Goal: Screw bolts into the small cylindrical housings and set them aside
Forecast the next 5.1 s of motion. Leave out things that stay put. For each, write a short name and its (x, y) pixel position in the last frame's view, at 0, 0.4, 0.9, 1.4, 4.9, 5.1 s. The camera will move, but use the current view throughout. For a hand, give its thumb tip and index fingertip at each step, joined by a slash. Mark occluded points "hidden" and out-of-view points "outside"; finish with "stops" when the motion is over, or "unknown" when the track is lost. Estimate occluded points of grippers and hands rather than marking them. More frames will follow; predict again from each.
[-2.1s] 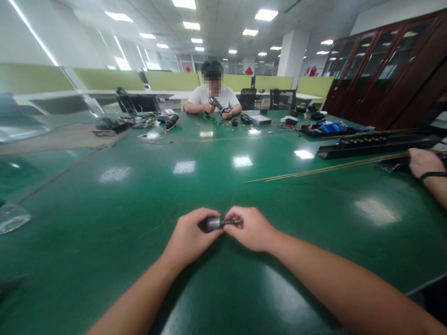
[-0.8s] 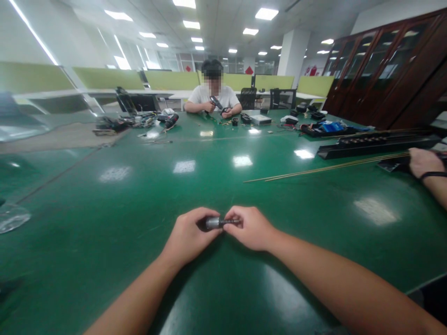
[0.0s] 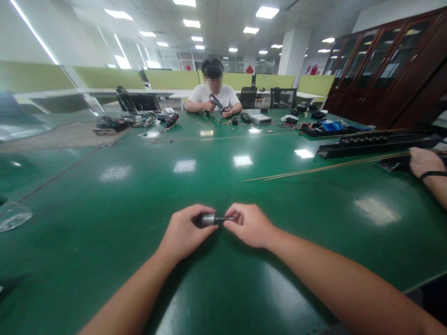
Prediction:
small cylindrical metal housing with bolt: (208, 220) (208, 218) (205, 217) (206, 217) hidden outside
right hand: (226, 224)/(226, 221) (227, 223)/(226, 221) (226, 222)/(226, 220) (226, 221)/(226, 219) (208, 265)/(212, 257) (208, 264)/(212, 258)

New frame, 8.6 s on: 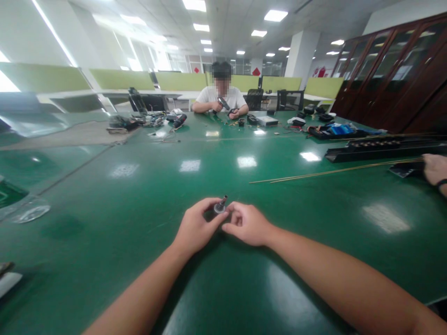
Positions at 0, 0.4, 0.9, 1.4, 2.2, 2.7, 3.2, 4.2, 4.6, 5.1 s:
left hand: (225, 213)/(225, 203) (224, 213)/(221, 204) (226, 211)/(224, 202) (225, 217)/(223, 205) (226, 218)/(227, 210) (225, 219)/(228, 212) (226, 221)/(228, 214) (224, 220)/(223, 212) stops
right hand: (224, 228)/(225, 218) (224, 226)/(225, 218) (224, 226)/(225, 218) (232, 218)/(228, 205) (228, 217)/(226, 213) (228, 219)/(226, 216) stops

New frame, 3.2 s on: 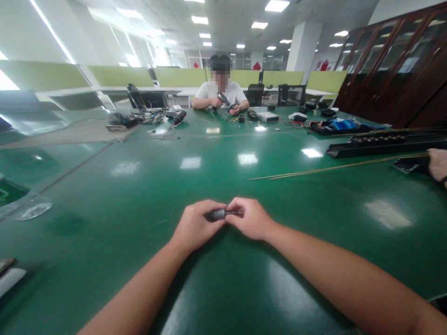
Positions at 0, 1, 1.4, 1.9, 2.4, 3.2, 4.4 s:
left hand: (225, 218)/(227, 212) (224, 218)/(223, 210) (224, 217)/(223, 209) (224, 217)/(222, 207) (223, 216)/(221, 206) (221, 215)/(220, 205) (220, 213)/(218, 203)

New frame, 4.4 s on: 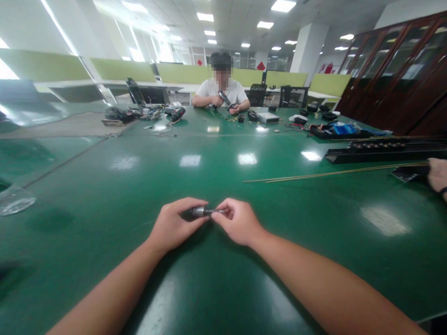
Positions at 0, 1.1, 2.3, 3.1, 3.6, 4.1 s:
small cylindrical metal housing with bolt: (198, 212) (196, 216) (165, 199) (34, 283) stops
left hand: (208, 216)/(207, 206) (206, 219)/(206, 209) (177, 201)/(171, 199) unknown
right hand: (214, 215)/(216, 215) (216, 219)/(217, 217) (230, 196)/(235, 218) (223, 202)/(227, 218) (212, 232)/(219, 234) (214, 232)/(216, 233)

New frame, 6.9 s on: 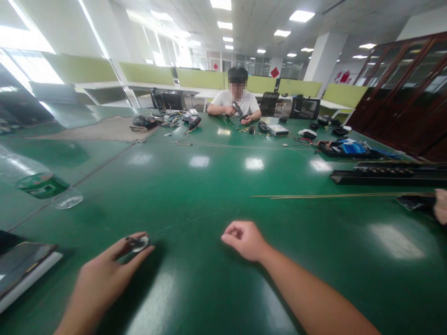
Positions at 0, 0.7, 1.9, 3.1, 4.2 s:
small cylindrical metal housing with bolt: (140, 244) (222, 220) (229, 223) (228, 222) (225, 219)
left hand: (153, 245)/(144, 237) (226, 225)/(229, 217) (234, 227)/(234, 219) (234, 226)/(234, 218) (230, 224)/(230, 214)
right hand: (222, 239)/(225, 240) (237, 231)/(237, 213) (238, 226)/(236, 222) (238, 225)/(238, 222) (239, 222)/(239, 219)

